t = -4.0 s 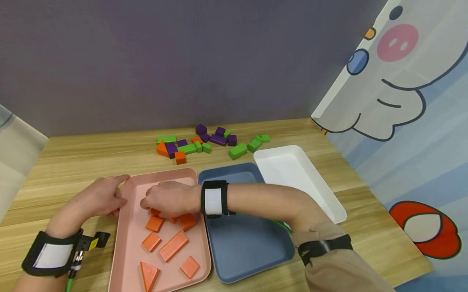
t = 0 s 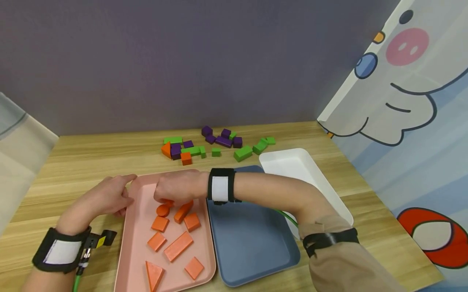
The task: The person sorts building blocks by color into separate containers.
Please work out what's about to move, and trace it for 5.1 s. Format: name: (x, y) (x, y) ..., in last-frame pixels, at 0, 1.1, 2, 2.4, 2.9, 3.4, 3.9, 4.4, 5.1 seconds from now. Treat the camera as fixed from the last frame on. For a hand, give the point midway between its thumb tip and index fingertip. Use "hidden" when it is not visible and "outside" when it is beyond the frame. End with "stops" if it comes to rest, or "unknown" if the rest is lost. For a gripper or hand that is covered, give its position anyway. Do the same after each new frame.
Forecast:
orange cube: (186, 158) hidden (187, 162) (170, 166) (135, 229) (143, 261) (144, 260) (144, 256) (144, 256)
right hand: (169, 208) (179, 166) (186, 164) (169, 169) (132, 231) (136, 267) (140, 263) (143, 232) (166, 160)

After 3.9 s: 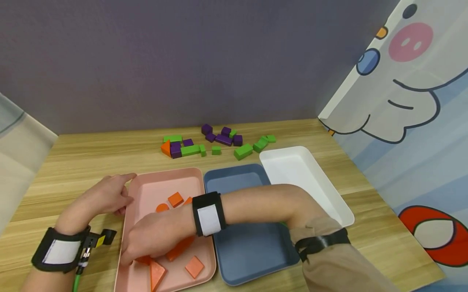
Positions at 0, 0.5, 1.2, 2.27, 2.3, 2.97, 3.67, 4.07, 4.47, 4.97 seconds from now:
orange triangular block: (166, 148) (166, 148) hidden (165, 153) (166, 154) (159, 175) (149, 202) (150, 205) (151, 206) (154, 202)
right hand: (140, 263) (142, 232) (165, 159) (167, 154) (168, 155) unknown

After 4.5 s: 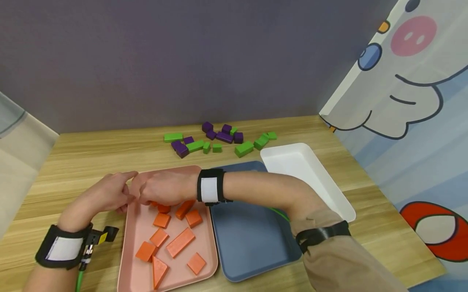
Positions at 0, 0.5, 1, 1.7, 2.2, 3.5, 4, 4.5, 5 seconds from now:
purple cube: (182, 151) (182, 151) (182, 151) (182, 151) (182, 151) (179, 152) (183, 153) (202, 191) (197, 202)
left hand: (135, 188) (135, 189) (135, 189) (131, 190) (154, 158) (180, 154) (185, 158) (207, 193) (200, 207)
right hand: (152, 207) (164, 201) (242, 187) (285, 202) (284, 207) (264, 219) stops

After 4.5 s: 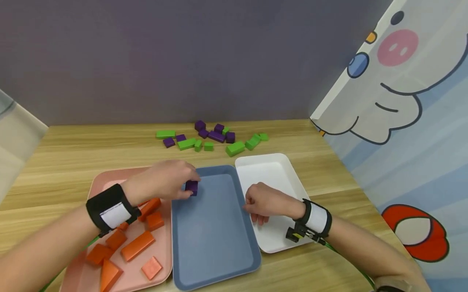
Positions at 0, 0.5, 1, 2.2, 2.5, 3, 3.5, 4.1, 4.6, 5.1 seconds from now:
purple cube: (192, 187) (186, 199) stops
flat purple square block: (169, 142) (169, 142) (169, 142) (174, 147) (173, 144) (204, 174) (207, 213) (200, 210) stops
left hand: (196, 190) (188, 203) (195, 188) (173, 151) (172, 150) (204, 179) (208, 213) (206, 209) (200, 160) (185, 141)

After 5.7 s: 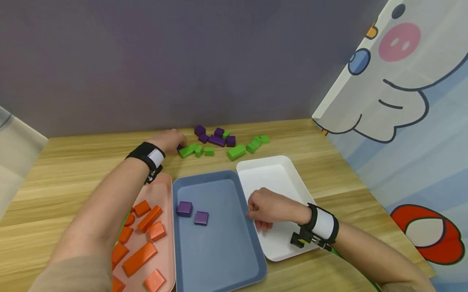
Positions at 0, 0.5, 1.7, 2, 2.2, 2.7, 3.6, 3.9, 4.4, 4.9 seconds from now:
flat purple square block: (179, 147) (176, 143) hidden hidden hidden (215, 236) stops
left hand: (181, 152) (182, 147) (228, 239) (224, 241) (223, 242) (224, 227) (203, 136) (204, 136) (205, 135) (197, 136)

